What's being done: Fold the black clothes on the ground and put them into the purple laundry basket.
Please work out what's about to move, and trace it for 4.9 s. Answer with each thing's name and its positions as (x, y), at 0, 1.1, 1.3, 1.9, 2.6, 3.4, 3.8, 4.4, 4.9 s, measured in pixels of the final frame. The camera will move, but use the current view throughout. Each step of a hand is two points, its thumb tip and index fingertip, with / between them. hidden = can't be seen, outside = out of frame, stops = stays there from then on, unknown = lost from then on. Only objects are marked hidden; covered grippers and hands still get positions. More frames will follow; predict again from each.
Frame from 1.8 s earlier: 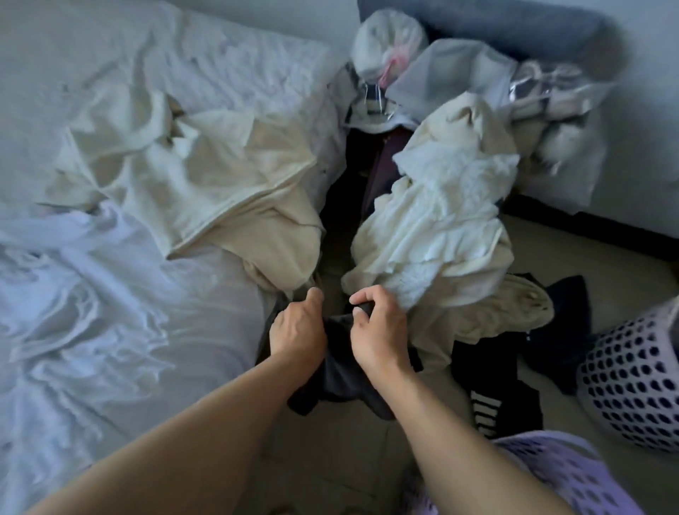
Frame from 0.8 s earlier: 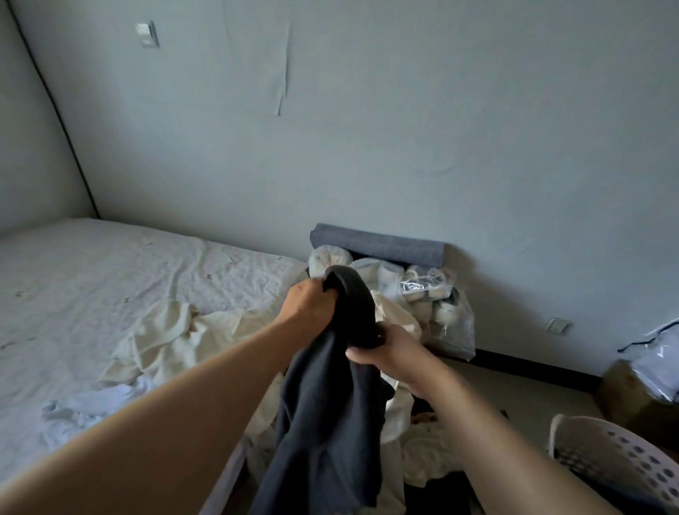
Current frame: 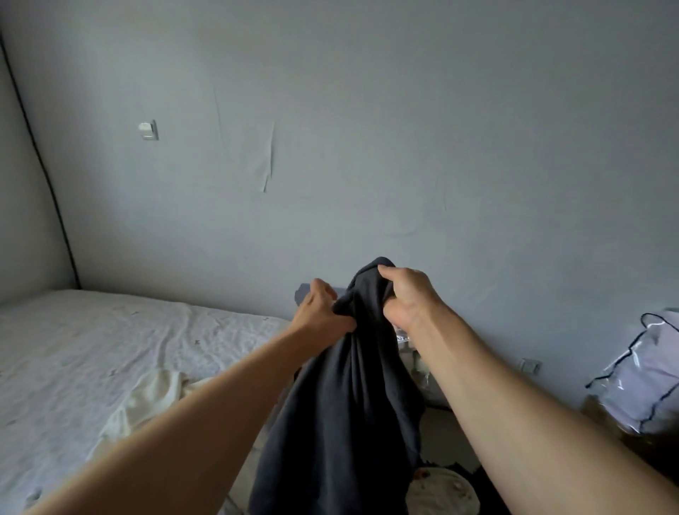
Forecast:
black garment: (345, 409) (342, 415) (367, 432) outside outside outside outside outside outside
left hand: (354, 323)/(334, 299) (335, 290)/(341, 302) (365, 297)/(372, 302) (504, 382)/(494, 372) outside outside outside outside outside
right hand: (371, 272)/(369, 270) (388, 279)/(384, 295) (388, 330)/(386, 305) (516, 392)/(521, 387) outside outside outside outside outside

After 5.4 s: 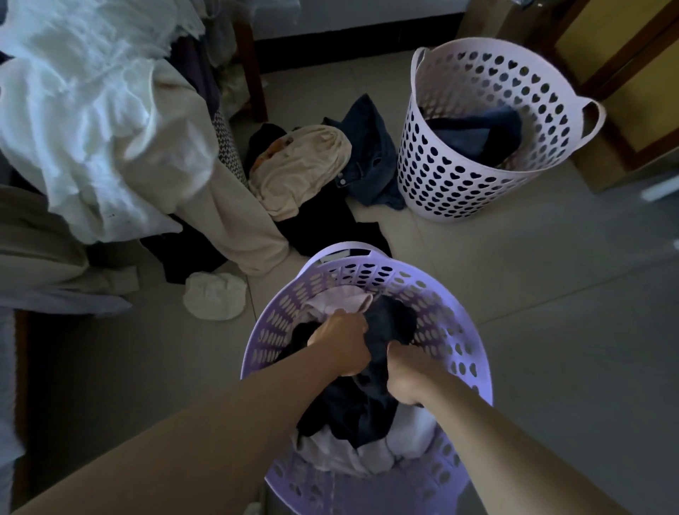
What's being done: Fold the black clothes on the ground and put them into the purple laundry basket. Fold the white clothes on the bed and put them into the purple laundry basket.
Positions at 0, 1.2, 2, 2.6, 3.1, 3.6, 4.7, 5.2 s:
white long-sleeved shirt: (42, 304) (42, 304) (42, 304) outside outside outside outside outside
left hand: (358, 351)/(364, 324) outside outside outside outside outside outside unknown
right hand: (398, 374)/(391, 354) (8, 385)/(20, 350) outside outside outside outside outside unknown

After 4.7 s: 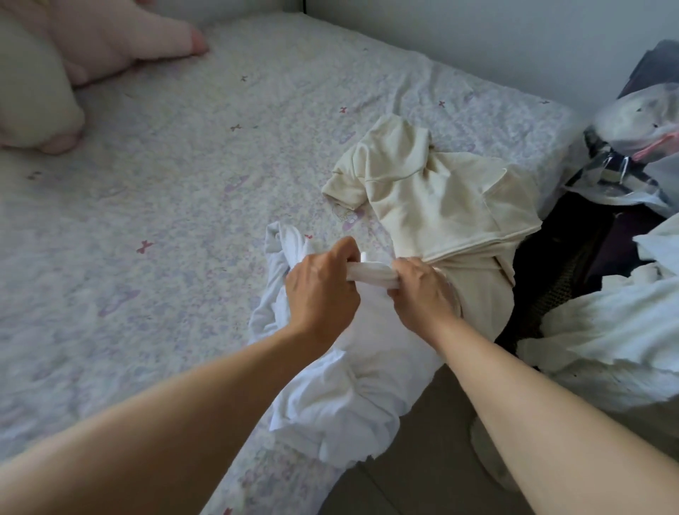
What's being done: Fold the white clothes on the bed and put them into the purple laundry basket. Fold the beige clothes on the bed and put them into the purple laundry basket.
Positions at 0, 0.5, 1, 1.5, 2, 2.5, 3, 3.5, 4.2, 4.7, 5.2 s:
white long-sleeved shirt: (350, 356) (397, 332) (646, 319) outside hidden hidden outside outside outside hidden hidden
left hand: (333, 271)/(351, 266) (451, 164)/(486, 171) unknown
right hand: (401, 280)/(399, 276) (581, 228)/(640, 254) unknown

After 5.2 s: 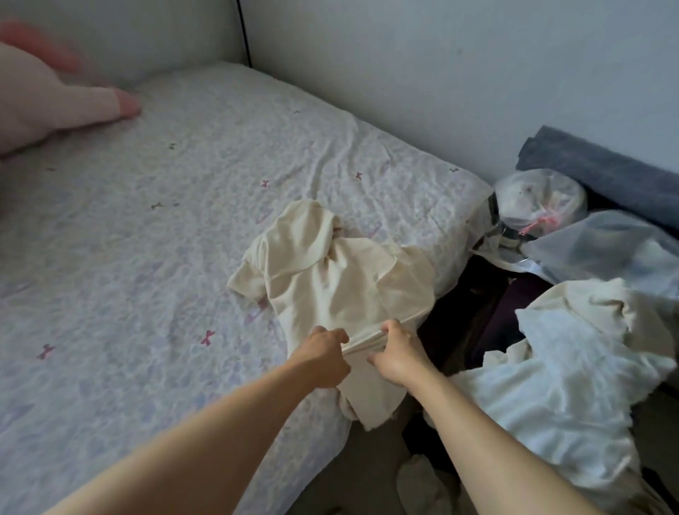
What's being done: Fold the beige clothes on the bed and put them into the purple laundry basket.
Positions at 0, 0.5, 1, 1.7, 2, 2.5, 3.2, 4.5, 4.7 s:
cream sweatshirt: (339, 287) (339, 290) (336, 289) (358, 311) (395, 294) (532, 355) outside hidden hidden
left hand: (347, 361)/(346, 332) (321, 364)/(330, 318) (315, 324)/(310, 301) (342, 273)/(279, 242) (351, 345)/(333, 317) unknown
right hand: (370, 349)/(381, 323) (343, 357)/(334, 313) (371, 317)/(360, 313) (413, 228)/(394, 216) (642, 152)/(591, 129) unknown

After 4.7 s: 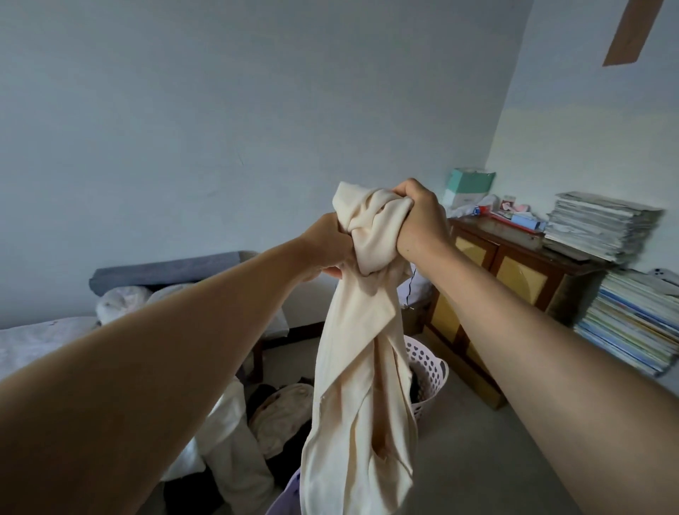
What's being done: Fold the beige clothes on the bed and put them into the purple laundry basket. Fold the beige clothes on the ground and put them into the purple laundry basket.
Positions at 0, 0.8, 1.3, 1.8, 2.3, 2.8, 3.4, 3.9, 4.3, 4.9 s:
cream sweatshirt: (361, 350) (371, 453) (351, 504) outside outside outside stops
left hand: (350, 256)/(369, 243) (355, 398)/(367, 398) (336, 460)/(334, 453) outside/(310, 501) (318, 508)/(311, 467) (353, 469)/(334, 438) (389, 414)/(362, 399) (364, 357)/(339, 353) (352, 339)/(328, 339) (332, 372)/(312, 370)
right hand: (405, 192)/(393, 209) (402, 339)/(385, 348) (368, 437)/(365, 439) outside/(352, 498) (340, 506)/(345, 469) (367, 466)/(366, 432) (404, 410)/(392, 382) (367, 351)/(355, 334) (351, 335)/(336, 324) (333, 364)/(320, 358)

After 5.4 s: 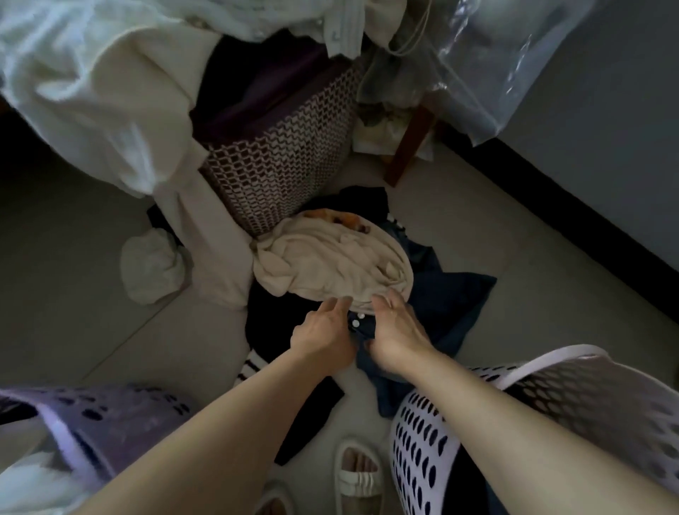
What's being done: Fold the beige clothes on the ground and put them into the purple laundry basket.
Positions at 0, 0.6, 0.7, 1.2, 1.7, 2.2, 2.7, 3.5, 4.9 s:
beige shirt with orange print: (332, 258) (332, 262) (331, 258) (331, 232) (203, 203) outside hidden outside (10, 436)
left hand: (356, 338)/(350, 294) (344, 336)/(342, 305) (343, 329)/(337, 296) (309, 217)/(312, 207) outside unknown
right hand: (370, 334)/(371, 291) (377, 321)/(381, 289) (378, 309)/(376, 290) (339, 213)/(334, 192) (217, 121)/(220, 140) unknown

